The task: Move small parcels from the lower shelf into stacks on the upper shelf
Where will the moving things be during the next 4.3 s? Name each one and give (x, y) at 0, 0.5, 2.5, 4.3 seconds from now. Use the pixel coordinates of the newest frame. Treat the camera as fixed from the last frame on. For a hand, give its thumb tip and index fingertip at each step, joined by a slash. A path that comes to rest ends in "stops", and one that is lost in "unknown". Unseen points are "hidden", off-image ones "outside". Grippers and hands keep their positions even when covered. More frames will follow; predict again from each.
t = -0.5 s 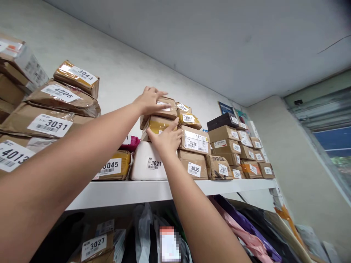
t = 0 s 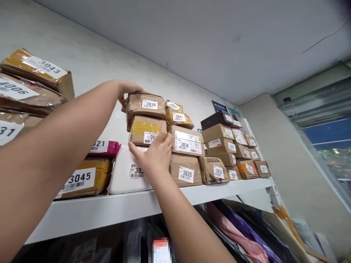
right hand: (130, 143)/(160, 129) (132, 144)/(159, 131) (139, 156)/(153, 137) outside

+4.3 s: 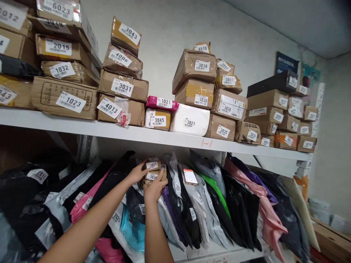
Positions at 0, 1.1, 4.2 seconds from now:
stack of small brown parcels (3027, 3016, 3006): (155, 175) (148, 186) (165, 46)
left hand: (150, 167)/(149, 160) (149, 180)/(147, 171) (157, 41)/(148, 17)
right hand: (147, 185)/(163, 169) (139, 209)/(154, 183) (152, 80)/(171, 43)

